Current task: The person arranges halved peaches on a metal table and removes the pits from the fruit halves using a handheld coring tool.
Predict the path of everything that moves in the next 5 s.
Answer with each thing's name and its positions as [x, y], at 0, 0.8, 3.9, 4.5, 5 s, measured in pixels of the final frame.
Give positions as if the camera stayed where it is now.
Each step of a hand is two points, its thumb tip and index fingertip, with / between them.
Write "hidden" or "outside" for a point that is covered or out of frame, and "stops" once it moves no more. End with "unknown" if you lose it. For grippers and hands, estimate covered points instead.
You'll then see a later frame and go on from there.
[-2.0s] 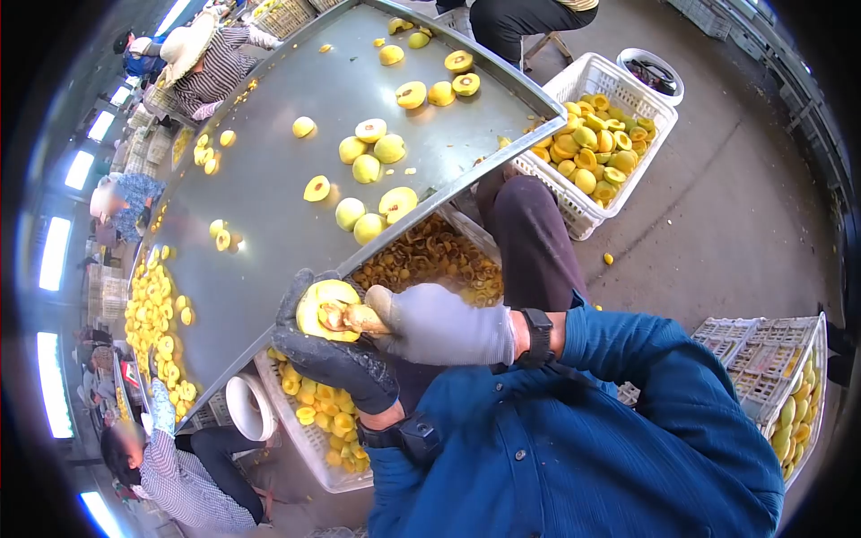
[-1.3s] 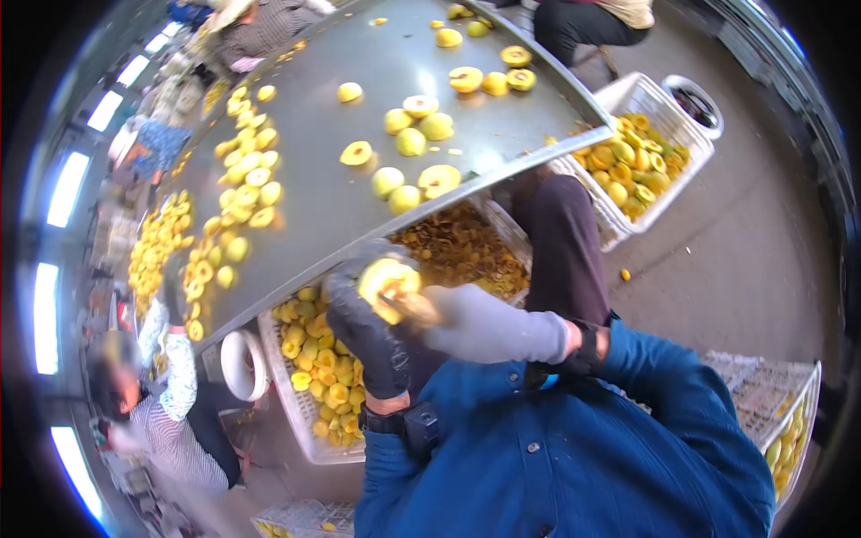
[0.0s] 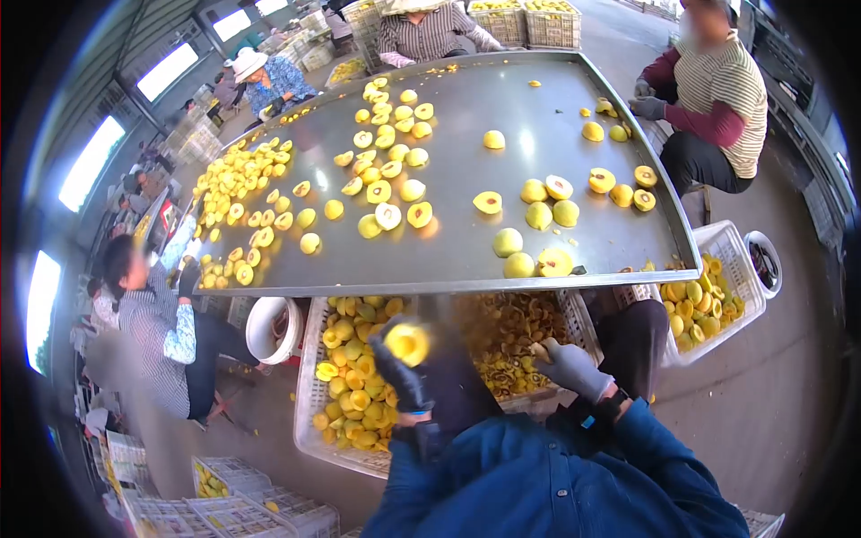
orange-fleshed peach half: [487, 203] [493, 200] [488, 230] stops
left hand: [371, 335]/[397, 319] [502, 204]/[491, 185] unknown

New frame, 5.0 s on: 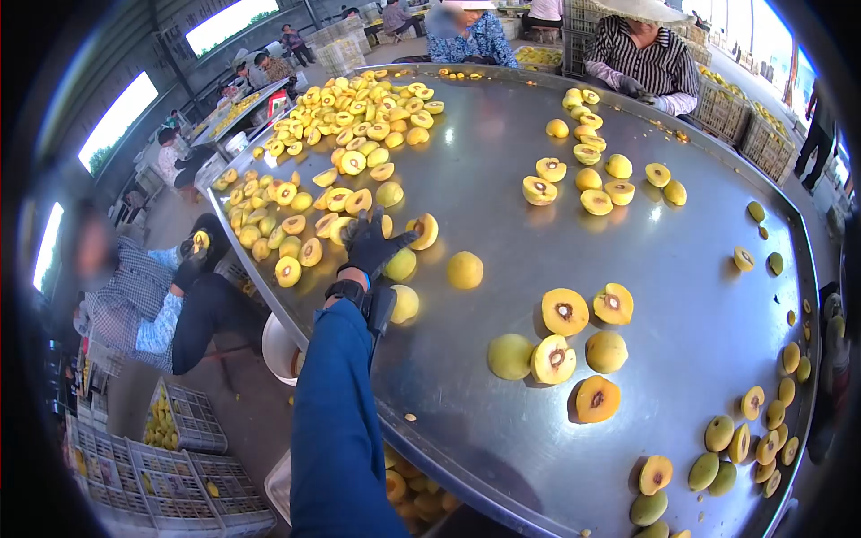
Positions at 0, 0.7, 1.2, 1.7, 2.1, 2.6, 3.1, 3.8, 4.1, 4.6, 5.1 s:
orange-fleshed peach half: [654, 473] [654, 473] [654, 473] [654, 473] [654, 473] [654, 473] [695, 498] stops
yellow peach half with pit: [565, 311] [565, 311] [565, 311] [565, 311] [565, 311] [663, 363] [719, 434] [687, 531] hidden hidden hidden
pale peach half with pit: [553, 359] [553, 359] [553, 359] [553, 359] [553, 359] [583, 418] [640, 529] outside stops
yellow-green peach half: [510, 356] [510, 356] [510, 356] [510, 356] [510, 356] [572, 441] [626, 534] [620, 527] stops
golden-skinned peach half: [465, 270] [465, 270] [465, 270] [468, 269] [470, 269] [613, 399] [659, 510] stops
yellow peach half with pit: [421, 231] [486, 228] [658, 280] [739, 330] stops
green-skinned peach half: hidden hidden [494, 279] [467, 276] [545, 317] [623, 359] [680, 479] [673, 469] stops
orange peach half with red centre: [596, 398] [596, 398] [596, 398] [596, 398] [596, 398] [638, 426] [708, 452] stops
yellow-skinned peach half: [607, 351] [607, 351] [607, 351] [607, 351] [607, 351] [664, 395] [709, 422] stops

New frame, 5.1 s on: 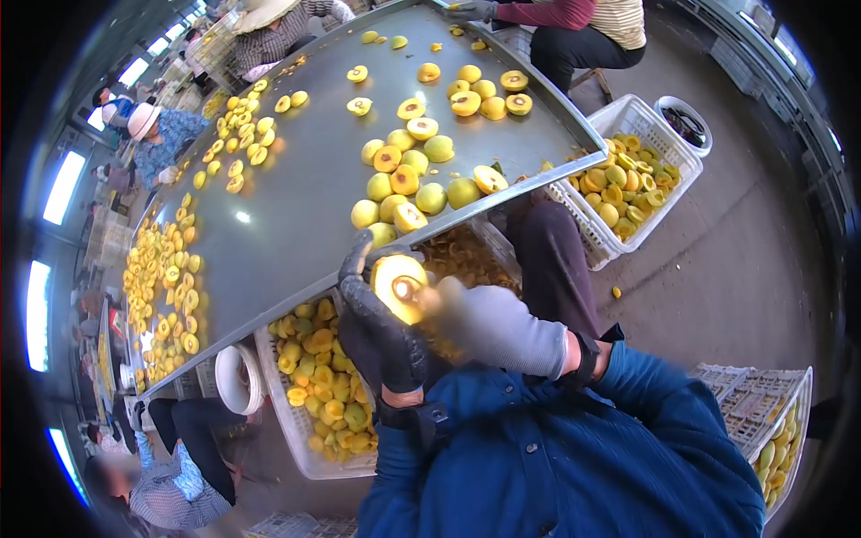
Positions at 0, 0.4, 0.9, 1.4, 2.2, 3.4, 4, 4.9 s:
wooden-handled coring tool: [425, 297] [427, 294] [428, 298] [417, 312] [416, 295] [416, 325] [422, 331] [414, 330]
yellow peach half with pit: [400, 288] [410, 290] [402, 294] [396, 308] [393, 290] [393, 324] [405, 317] [381, 316]
left hand: [377, 275]/[366, 247] [361, 275]/[387, 243] [375, 300]/[383, 259] [365, 302]/[381, 270] [380, 281]/[378, 254] [395, 301]/[399, 291] [377, 298]/[392, 278] [328, 309]/[376, 278]
right hand: [435, 319]/[448, 305] [447, 318]/[455, 305] [430, 328]/[436, 318] [432, 330]/[444, 319] [426, 317]/[432, 300] [430, 344]/[440, 330] [431, 361]/[429, 356] [421, 356]/[422, 357]

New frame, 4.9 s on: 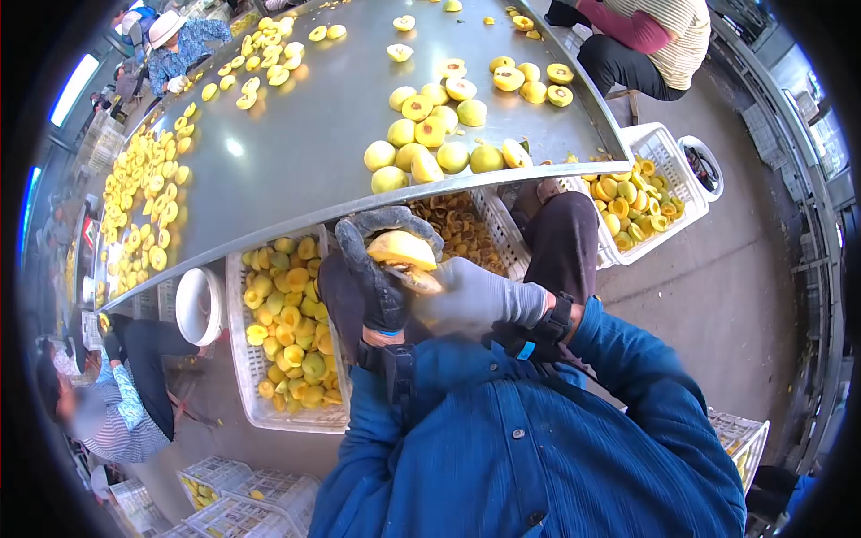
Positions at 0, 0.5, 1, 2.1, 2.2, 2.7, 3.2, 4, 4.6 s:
wooden-handled coring tool: [418, 280] [452, 255] [462, 277] [447, 224] [443, 231] [442, 245] [457, 248] [456, 255] [433, 256]
yellow peach half with pit: [401, 252] [356, 232] [247, 290] hidden hidden hidden hidden hidden hidden
pale peach half with pit: [426, 167] [426, 167] [426, 167] [418, 211] [418, 216] [424, 228] [436, 216] [450, 225] [419, 223]
left hand: [340, 231]/[399, 212] [317, 229]/[356, 208] [249, 301]/[235, 293] [392, 193]/[417, 177] [383, 197]/[418, 180] [394, 206]/[425, 197] [506, 174]/[505, 176] [432, 194]/[454, 198] [391, 195]/[426, 198]
right hand: [421, 310]/[420, 312] [457, 264]/[457, 254] [457, 291]/[469, 287] [444, 243]/[461, 233] [446, 255]/[462, 244] [450, 274]/[462, 259] [464, 281]/[457, 266] [460, 284]/[454, 273] [442, 295]/[432, 279]

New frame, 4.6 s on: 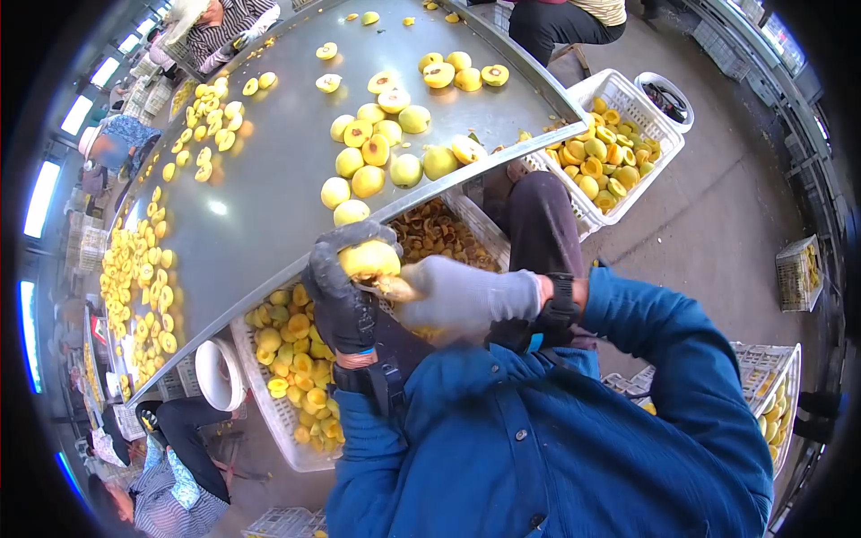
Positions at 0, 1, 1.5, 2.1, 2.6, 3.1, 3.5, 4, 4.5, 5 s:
wooden-handled coring tool: [393, 288] [462, 293] [456, 302] [395, 246] [391, 254] [395, 256] [409, 278] [415, 299] [445, 286] [437, 213]
pale peach half with pit: [370, 261] [314, 403] hidden hidden hidden hidden hidden hidden hidden hidden
pale yellow peach half: [335, 192] [335, 192] [335, 192] [318, 226] [359, 242] [368, 245] [375, 261] [368, 254] hidden hidden
left hand: [326, 250]/[366, 237] [296, 415]/[298, 402] [312, 214]/[285, 205] [307, 230]/[308, 215] [330, 245]/[349, 213] [334, 246]/[354, 222] [364, 245]/[356, 218] [317, 255]/[347, 221] [282, 316]/[268, 312] [357, 193]/[346, 181]
right hand: [411, 323]/[400, 309] [461, 300]/[472, 290] [458, 317]/[467, 304] [399, 263]/[406, 249] [403, 270]/[416, 259] [410, 285]/[419, 260] [421, 313]/[417, 307] [424, 321]/[411, 312] [452, 293]/[460, 291] [425, 231]/[434, 221]

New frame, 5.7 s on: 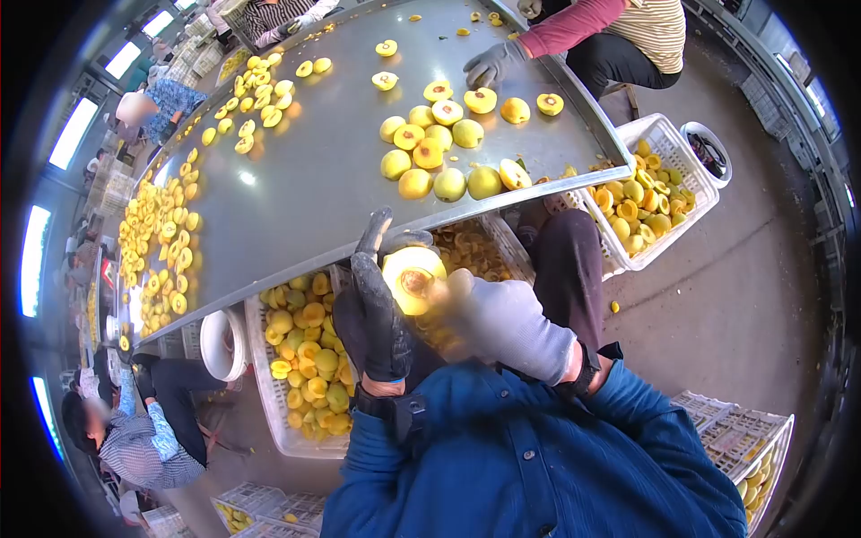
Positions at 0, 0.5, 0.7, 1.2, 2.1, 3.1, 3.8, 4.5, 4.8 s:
wooden-handled coring tool: [437, 291] [437, 296] [444, 296] [449, 280] [450, 294] [429, 323] [486, 306] [429, 283] [431, 292]
yellow-green peach half: [413, 278] [419, 292] [421, 286] [413, 278] [418, 273] [382, 298] hidden hidden hidden
golden-skinned peach half: [414, 184] [414, 184] [414, 184] [414, 184] [414, 184] [414, 184] [422, 177] [400, 271] [408, 275]
left hand: [364, 260]/[383, 229] [384, 262]/[394, 236] [381, 257]/[397, 235] [402, 267]/[402, 232] [385, 275]/[388, 238] [336, 292]/[371, 261] [433, 185]/[426, 161] [353, 260]/[395, 237] [362, 262]/[396, 247]
right hand: [453, 315]/[464, 299] [465, 322]/[465, 306] [453, 321]/[454, 305] [447, 304]/[468, 284] [445, 334]/[440, 327] [424, 334]/[425, 320] [483, 305]/[489, 321] [431, 304]/[451, 294] [436, 316]/[450, 303]

